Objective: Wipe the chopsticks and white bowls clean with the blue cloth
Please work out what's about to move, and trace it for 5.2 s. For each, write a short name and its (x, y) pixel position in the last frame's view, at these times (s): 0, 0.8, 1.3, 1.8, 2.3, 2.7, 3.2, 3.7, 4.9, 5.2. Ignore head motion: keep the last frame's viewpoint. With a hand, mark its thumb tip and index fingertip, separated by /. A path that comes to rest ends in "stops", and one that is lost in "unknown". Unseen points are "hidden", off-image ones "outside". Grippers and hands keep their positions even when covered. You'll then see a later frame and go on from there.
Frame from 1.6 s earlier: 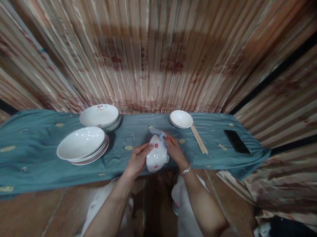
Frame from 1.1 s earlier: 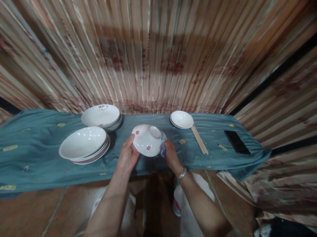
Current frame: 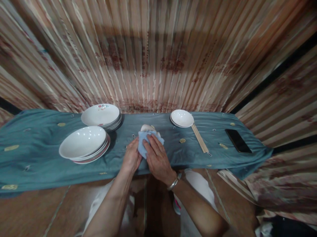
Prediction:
blue cloth: (147, 140) (167, 135) (159, 143) (142, 144) (149, 142) (161, 136) (162, 146) (160, 140) (152, 139) (164, 139)
white bowl with red rim and red marks: (147, 135) (153, 147) (143, 139) (142, 134) (149, 148) (156, 153) (146, 141) (141, 137) (147, 141) (153, 144)
left hand: (144, 137)/(144, 138) (146, 139)/(145, 140) (135, 134)/(135, 132) (140, 136)/(139, 134) (150, 140)/(151, 144) (156, 146)/(156, 145) (137, 135)/(137, 135) (138, 136)/(137, 133) (148, 140)/(148, 136) (153, 144)/(154, 140)
right hand: (148, 154)/(142, 141) (167, 134)/(161, 133) (159, 144)/(156, 138) (147, 158)/(139, 146) (153, 150)/(148, 139) (164, 139)/(157, 135) (161, 140)/(156, 139) (161, 142)/(158, 140) (157, 148)/(152, 140) (164, 137)/(160, 136)

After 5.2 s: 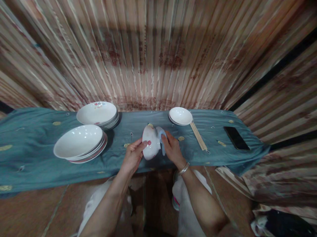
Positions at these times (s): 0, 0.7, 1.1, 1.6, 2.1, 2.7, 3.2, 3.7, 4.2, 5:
blue cloth: (162, 138) (158, 144) (156, 136) (166, 135) (159, 136) (161, 135) (155, 136) (167, 137) (153, 156) (167, 153)
white bowl with red rim and red marks: (151, 142) (144, 136) (151, 141) (155, 142) (147, 139) (150, 140) (147, 138) (156, 141) (148, 135) (154, 133)
left hand: (150, 142)/(151, 138) (143, 135)/(144, 132) (153, 141)/(154, 136) (153, 142)/(154, 137) (145, 137)/(145, 134) (148, 138)/(147, 135) (148, 138)/(149, 134) (154, 142)/(154, 137) (148, 138)/(149, 134) (159, 149)/(165, 143)
right hand: (163, 136)/(158, 134) (160, 141)/(157, 146) (158, 141)/(155, 133) (168, 133)/(165, 138) (161, 141)/(157, 137) (164, 141)/(158, 134) (158, 145)/(153, 135) (168, 133)/(163, 135) (154, 146)/(156, 152) (164, 140)/(164, 148)

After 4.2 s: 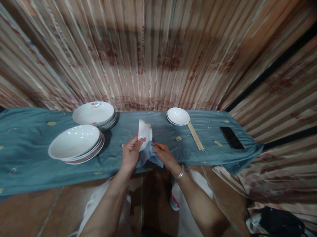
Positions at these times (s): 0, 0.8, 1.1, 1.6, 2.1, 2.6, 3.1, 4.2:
blue cloth: (150, 156) (164, 153) (173, 148) (183, 131) (181, 128) (180, 128) (181, 128) (153, 140)
white bowl with red rim and red marks: (145, 135) (151, 133) (163, 127) (182, 114) (181, 113) stops
left hand: (146, 138)/(147, 135) (156, 149)/(162, 143) (167, 145)/(171, 134) (172, 125)/(172, 116) (170, 122)/(171, 115) (168, 124)/(171, 115) (168, 124)/(171, 115) (100, 141)/(100, 136)
right hand: (152, 146)/(154, 152) (161, 140)/(162, 148) (173, 136)/(171, 142) (188, 123)/(184, 125) (185, 120)/(182, 124) (184, 119)/(181, 123) (185, 120)/(182, 123) (151, 131)/(155, 137)

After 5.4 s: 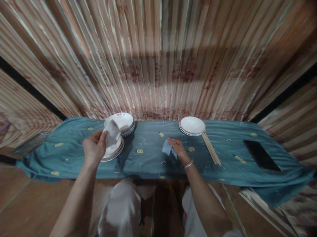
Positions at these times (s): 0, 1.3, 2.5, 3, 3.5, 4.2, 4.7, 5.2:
blue cloth: (168, 148) hidden hidden (158, 148) (156, 144) (170, 142) stops
white bowl with flower pattern: hidden (162, 153) (156, 147) (152, 143) (155, 150) (162, 152) (156, 149) (155, 148)

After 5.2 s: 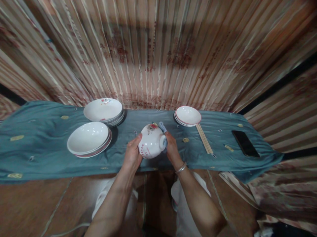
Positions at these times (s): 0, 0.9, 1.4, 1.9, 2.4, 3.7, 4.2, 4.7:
blue cloth: (163, 133) (158, 131) (161, 134) (153, 140) (143, 147) (154, 139) (158, 135) (160, 142)
white bowl with flower pattern: (152, 141) (153, 144) (149, 140) (143, 137) (138, 134) (143, 137) (150, 139) (147, 138)
left hand: (144, 133)/(145, 137) (149, 137)/(150, 142) (139, 133)/(141, 132) (133, 131)/(137, 127) (131, 129)/(134, 127) (136, 129)/(139, 130) (146, 134)/(147, 136) (141, 132)/(143, 134)

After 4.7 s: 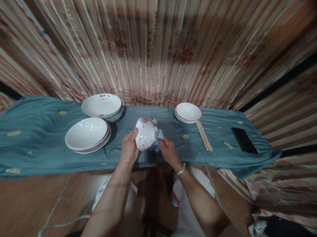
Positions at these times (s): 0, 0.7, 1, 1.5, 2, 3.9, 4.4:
blue cloth: (159, 138) (164, 144) (177, 134) (164, 133) (153, 142) hidden (160, 134)
white bowl with flower pattern: (146, 134) (150, 133) (155, 136) (157, 141) stops
left hand: (140, 128)/(142, 130) (159, 141)/(162, 137) (163, 148)/(169, 143) (164, 156)/(165, 143) (151, 147)/(150, 140) (150, 145)/(150, 137) (150, 145)/(149, 136)
right hand: (161, 140)/(157, 142) (168, 137)/(169, 142) (181, 130)/(180, 133) (168, 139)/(165, 133) (158, 149)/(156, 147) unknown

